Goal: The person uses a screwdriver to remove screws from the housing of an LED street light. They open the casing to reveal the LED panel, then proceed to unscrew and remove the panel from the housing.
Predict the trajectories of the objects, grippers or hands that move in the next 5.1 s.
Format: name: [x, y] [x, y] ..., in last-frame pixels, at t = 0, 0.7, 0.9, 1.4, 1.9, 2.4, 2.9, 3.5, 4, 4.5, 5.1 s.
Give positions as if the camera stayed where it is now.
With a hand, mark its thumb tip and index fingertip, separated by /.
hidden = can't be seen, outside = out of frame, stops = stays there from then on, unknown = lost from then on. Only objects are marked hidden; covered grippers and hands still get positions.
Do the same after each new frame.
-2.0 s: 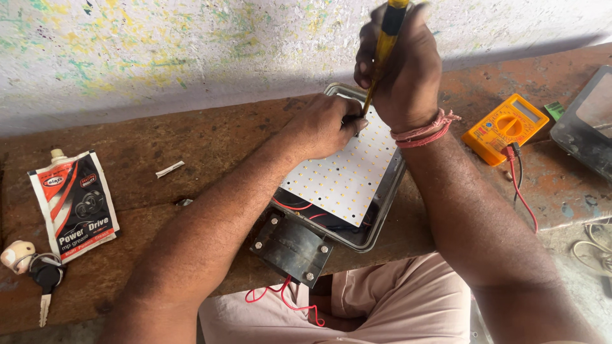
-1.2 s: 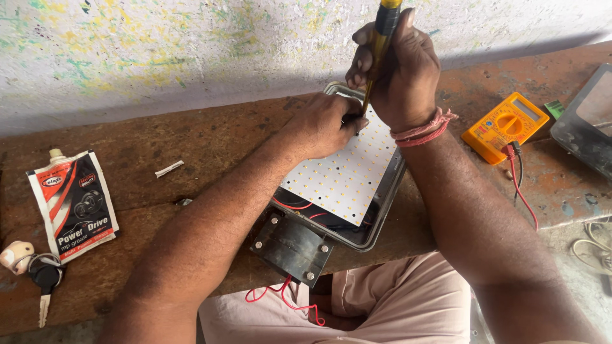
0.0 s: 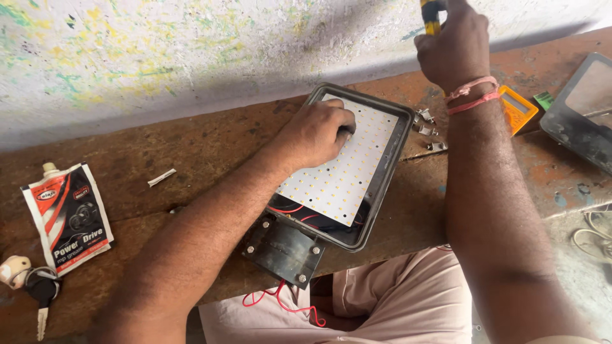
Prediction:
yellow and black screwdriver: [432, 25] [432, 66] [438, 78] stops
left hand: [349, 134]/[350, 131] [349, 133]/[345, 125] [354, 134]/[349, 122] [350, 135]/[341, 125] [351, 135]/[341, 124] [352, 131]/[340, 122] [354, 133]/[342, 122] [338, 132]/[342, 128] [349, 132]/[343, 131] [393, 84]/[388, 93] [348, 196]/[355, 169]
right hand: [423, 36]/[433, 9] [428, 81]/[440, 67] [426, 95]/[444, 69] [421, 94]/[443, 71] [413, 97]/[441, 71] [410, 97]/[439, 72] [410, 97]/[439, 73] [410, 97]/[439, 73] [411, 95]/[440, 72] [392, 100]/[397, 90] [422, 110]/[423, 106]

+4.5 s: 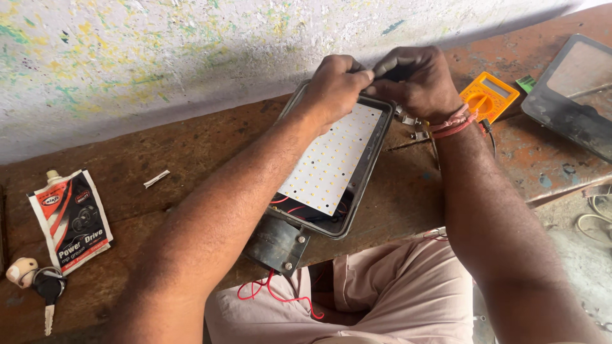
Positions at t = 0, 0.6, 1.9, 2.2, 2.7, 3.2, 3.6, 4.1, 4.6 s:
white LED panel: [328, 156] [328, 156] [315, 116] [304, 109] [309, 107] [318, 104] [300, 92] [311, 109] [291, 85]
left hand: [371, 73]/[368, 82] [333, 183]/[339, 157] [297, 166]/[296, 151] [279, 152]/[277, 135] [270, 144]/[263, 131] [276, 149]/[267, 135] [274, 140]/[272, 122] [302, 165]/[307, 129] [274, 140]/[269, 110]
right hand: [369, 88]/[372, 78] [405, 98]/[406, 94] [377, 77]/[382, 73] [354, 91]/[356, 63] [347, 92]/[352, 42] [351, 85]/[357, 49] [348, 88]/[356, 50] [363, 62]/[361, 42] [336, 113]/[344, 108]

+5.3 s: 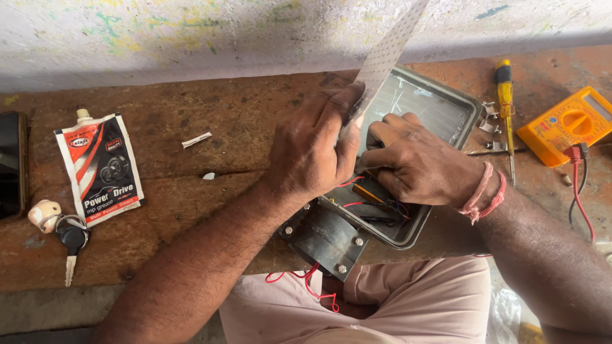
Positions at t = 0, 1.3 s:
right hand: [381, 178]/[360, 172] [395, 184]/[370, 173]

